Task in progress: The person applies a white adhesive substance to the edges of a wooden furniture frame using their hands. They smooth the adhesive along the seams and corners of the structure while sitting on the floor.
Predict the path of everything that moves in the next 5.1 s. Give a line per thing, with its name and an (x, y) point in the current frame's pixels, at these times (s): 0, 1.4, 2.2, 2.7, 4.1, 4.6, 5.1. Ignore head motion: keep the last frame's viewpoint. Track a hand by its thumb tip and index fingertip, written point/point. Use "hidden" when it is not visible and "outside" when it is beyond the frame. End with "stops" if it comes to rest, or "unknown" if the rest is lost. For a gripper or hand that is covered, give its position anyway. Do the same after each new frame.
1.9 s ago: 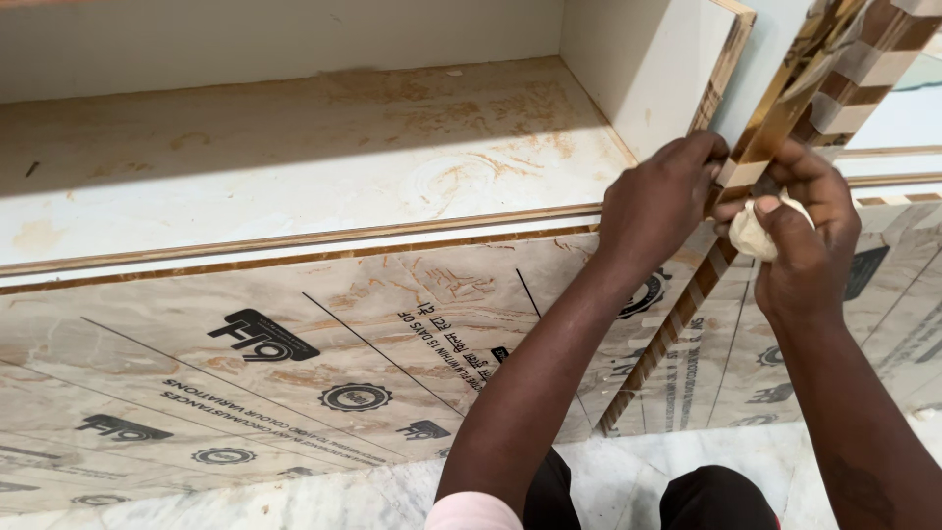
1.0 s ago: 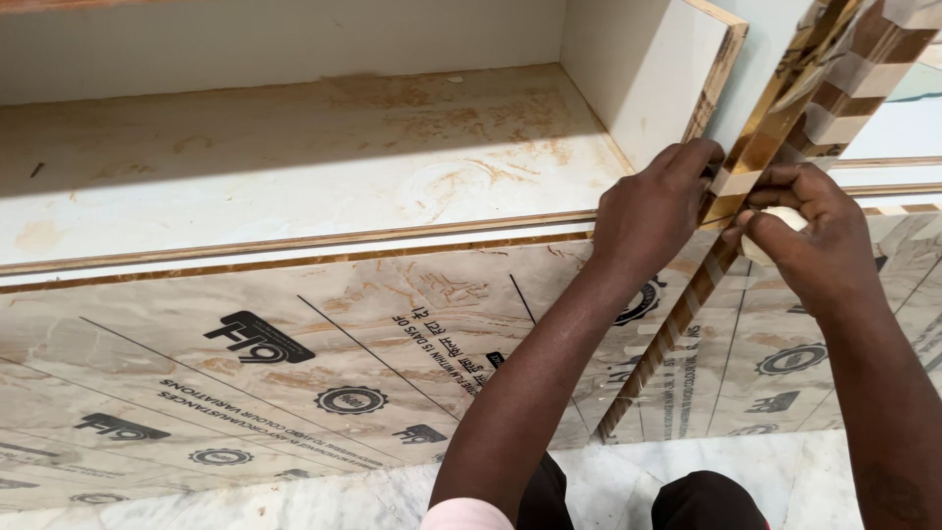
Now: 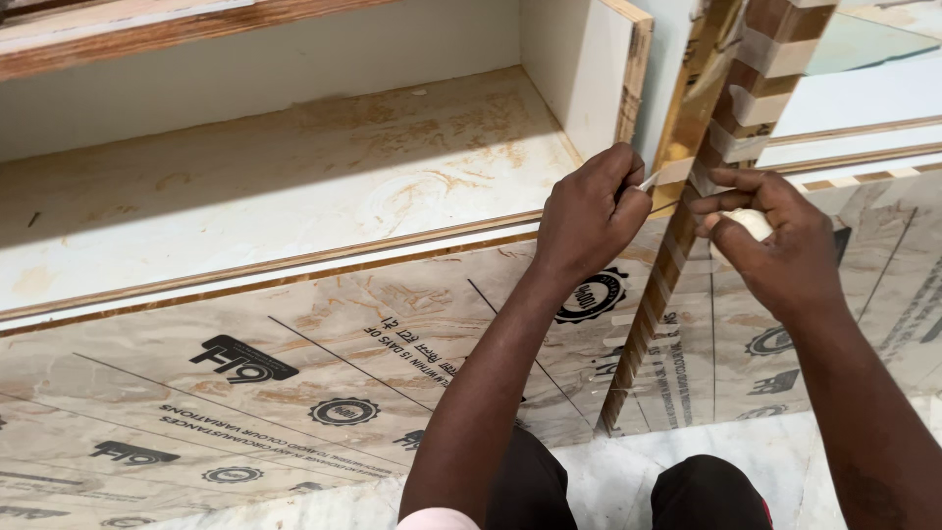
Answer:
crumpled ball of masking tape: (743, 227) (698, 229) (673, 262) (712, 291) (710, 247) (724, 198) (721, 208)
strip of masking tape: (667, 174) (705, 177) (733, 152) (759, 232) hidden hidden hidden
left hand: (638, 188)/(628, 183) (718, 261)/(685, 210) (666, 295)/(668, 231) (696, 327)/(708, 221) (753, 253)/(735, 219) (760, 226)/(745, 159) (756, 235)/(741, 167)
right hand: (711, 221)/(720, 178) (710, 192)/(706, 170) (778, 157)/(771, 150) (798, 228)/(788, 228) (858, 45)/outside outside outside

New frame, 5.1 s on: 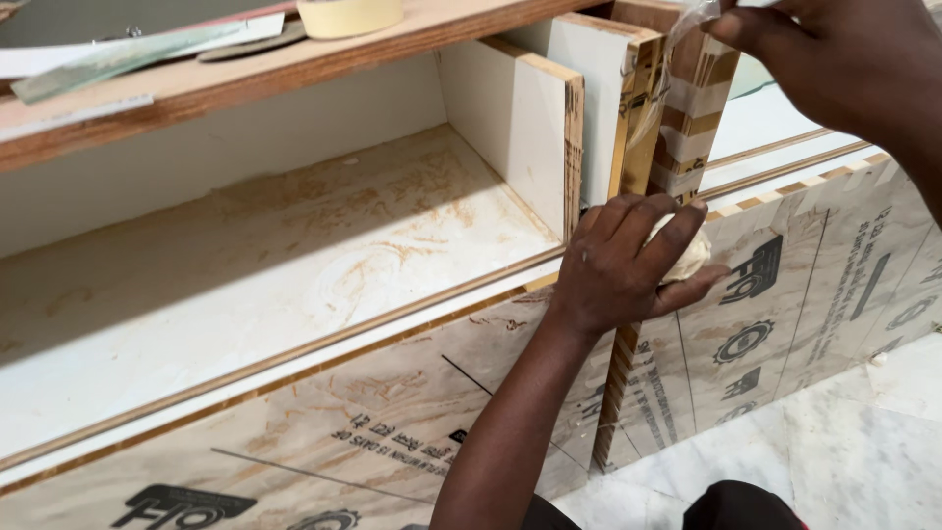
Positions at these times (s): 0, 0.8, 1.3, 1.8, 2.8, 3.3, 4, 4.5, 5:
crumpled ball of masking tape: (683, 250) (683, 241) (708, 179) (709, 163) (718, 168) (745, 163) (737, 178) (717, 176) (696, 264)
strip of masking tape: (706, 18) (737, 33) (727, 12) (722, 14) (783, 3) outside (776, 65) (715, 158) hidden
left hand: (721, 272)/(695, 211) (705, 246)/(689, 194) (713, 173)/(692, 93) (723, 159)/(684, 90) (714, 159)/(707, 48) (737, 158)/(765, 28) (748, 175)/(721, 74) (734, 170)/(704, 107) (746, 285)/(676, 225)
right hand: (724, 27)/(731, 32) (730, 70)/(775, 31) (731, 34)/(761, 7) (715, 49)/(779, 22) outside outside (815, 30)/(827, 35) (733, 161)/(742, 163) (744, 264)/(736, 251)

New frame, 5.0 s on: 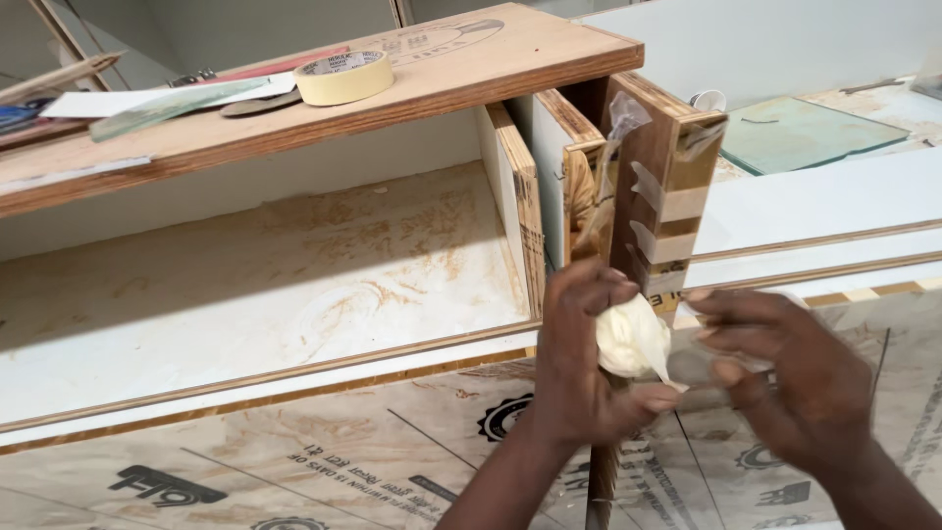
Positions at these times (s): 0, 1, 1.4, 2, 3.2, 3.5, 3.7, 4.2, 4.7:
crumpled ball of masking tape: (633, 337) (697, 392) (697, 388) (681, 394) (680, 326) (680, 324) (678, 325) (668, 338) (660, 343)
strip of masking tape: (681, 203) hidden hidden hidden (707, 197) (707, 199) (715, 200) (772, 220) (782, 245)
clear plastic protective film: (698, 144) (698, 144) (698, 144) (698, 144) (698, 144) (698, 144) (699, 137) (742, 169) (738, 214)
left hand: (677, 373)/(626, 290) (733, 448)/(693, 361) (726, 445)/(693, 360) (718, 450)/(677, 365) (713, 346)/(653, 296) (708, 344)/(649, 300) (705, 343)/(648, 301) (705, 368)/(648, 307) (696, 385)/(648, 307)
right hand: (715, 343)/(714, 327) (685, 137)/(672, 101) (687, 136)/(666, 109) (643, 122)/(619, 113) (758, 188)/(752, 200) (785, 185)/(770, 202) (819, 171)/(795, 197) (856, 183)/(826, 214) (873, 221)/(845, 260)

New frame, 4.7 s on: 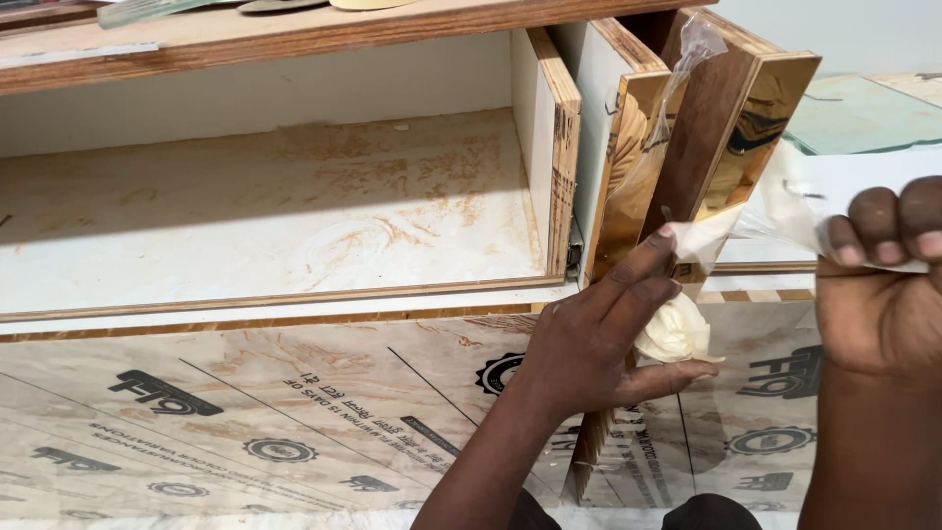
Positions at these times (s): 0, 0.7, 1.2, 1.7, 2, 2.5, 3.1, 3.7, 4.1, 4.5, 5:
crumpled ball of masking tape: (673, 330) (654, 350) (689, 365) (663, 388) (642, 395) (640, 387) (632, 413) (621, 343) (645, 361) (658, 367) (643, 376)
strip of masking tape: (824, 238) (752, 340) (726, 350) (704, 366) hidden hidden hidden hidden hidden hidden hidden
strip of masking tape: (704, 236) (704, 236) (704, 236) (704, 236) (704, 236) (704, 225) (709, 238) (733, 382) (775, 347) (727, 343) hidden
clear plastic protective film: (780, 199) (752, 237) (740, 239) (740, 239) (740, 239) (740, 239) (726, 205) (753, 236) stops
left hand: (705, 378)/(666, 291) (641, 349)/(650, 298) (716, 404)/(696, 308) (659, 401)/(677, 340) (616, 373)/(660, 363) (619, 371)/(653, 361) (618, 383)/(645, 391) (627, 357)/(615, 301) (611, 350)/(637, 307) (655, 377)/(635, 294) (674, 421)/(641, 332)
right hand: (935, 222)/(894, 263) (904, 403)/(871, 400) (774, 310)/(763, 305) (726, 331)/(736, 325) (672, 298)/(710, 291) (689, 234)/(706, 253) (733, 249)/(742, 262) (737, 393)/(761, 388) (769, 374)/(790, 374) (691, 394)/(702, 385) (704, 333)/(706, 312)

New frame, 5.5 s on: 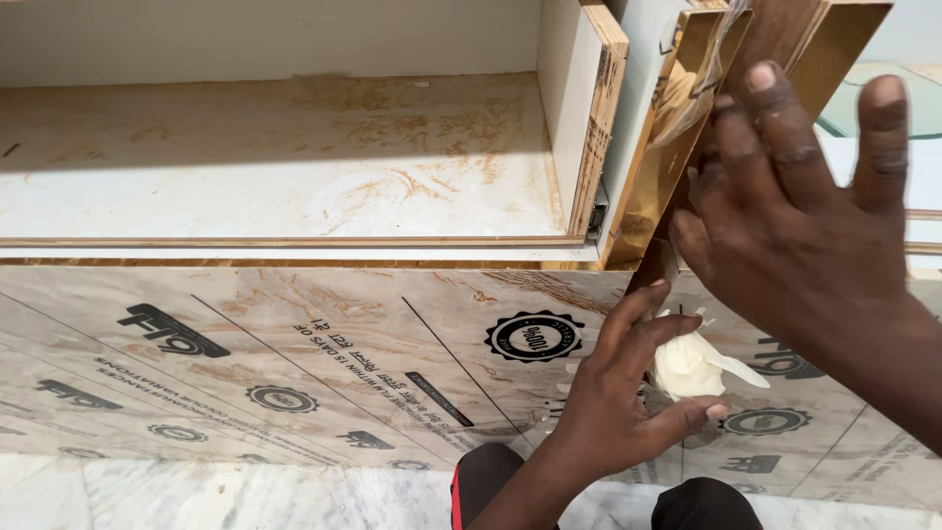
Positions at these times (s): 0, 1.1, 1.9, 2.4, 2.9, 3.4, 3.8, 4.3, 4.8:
crumpled ball of masking tape: (686, 367) (671, 330) (702, 323) (728, 314) (725, 394) (654, 380) (608, 371) (590, 349) (605, 361)
left hand: (719, 416)/(691, 329) (704, 374)/(677, 284) (712, 377)/(701, 272) (741, 366)/(734, 294) (742, 451)/(738, 358) (694, 428)/(647, 333) (649, 412)/(591, 319) (630, 377)/(567, 294) (641, 396)/(596, 307)
right hand: (686, 209)/(738, 158) (753, 250)/(748, 257) (865, 265)/(853, 268) (783, 304)/(771, 286) (725, 329)/(714, 317) (740, 320)/(739, 296) (669, 277)/(666, 263) (632, 275)/(622, 261) (640, 264)/(639, 245)

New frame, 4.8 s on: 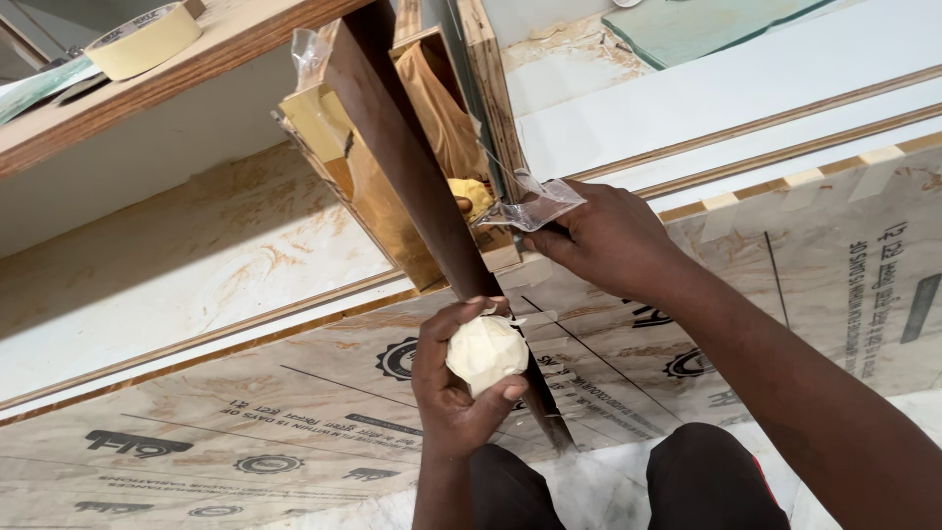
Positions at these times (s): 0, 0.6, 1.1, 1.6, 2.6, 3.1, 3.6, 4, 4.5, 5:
crumpled ball of masking tape: (487, 355) (503, 361) (504, 359) (485, 351) (436, 361) (433, 342) (521, 362) (563, 360) (444, 336) (438, 327)
strip of masking tape: hidden hidden (529, 249) (548, 235) (488, 256) (502, 415) (549, 322) hidden hidden hidden
left hand: (522, 381)/(475, 304) (543, 392)/(497, 309) (543, 392)/(499, 310) (531, 375)/(478, 305) (484, 379)/(419, 314) (425, 377)/(430, 297) (533, 396)/(514, 301) (562, 391)/(560, 321) (496, 338)/(435, 296) (480, 329)/(427, 292)
right hand: (529, 242)/(532, 220) (541, 244)/(545, 223) (548, 242)/(554, 227) (549, 257)/(564, 216) (474, 302)/(475, 295) (535, 439)/(543, 417) (549, 327)/(558, 310) (588, 313)/(583, 290) (617, 252)/(648, 190) (616, 270)/(650, 205)

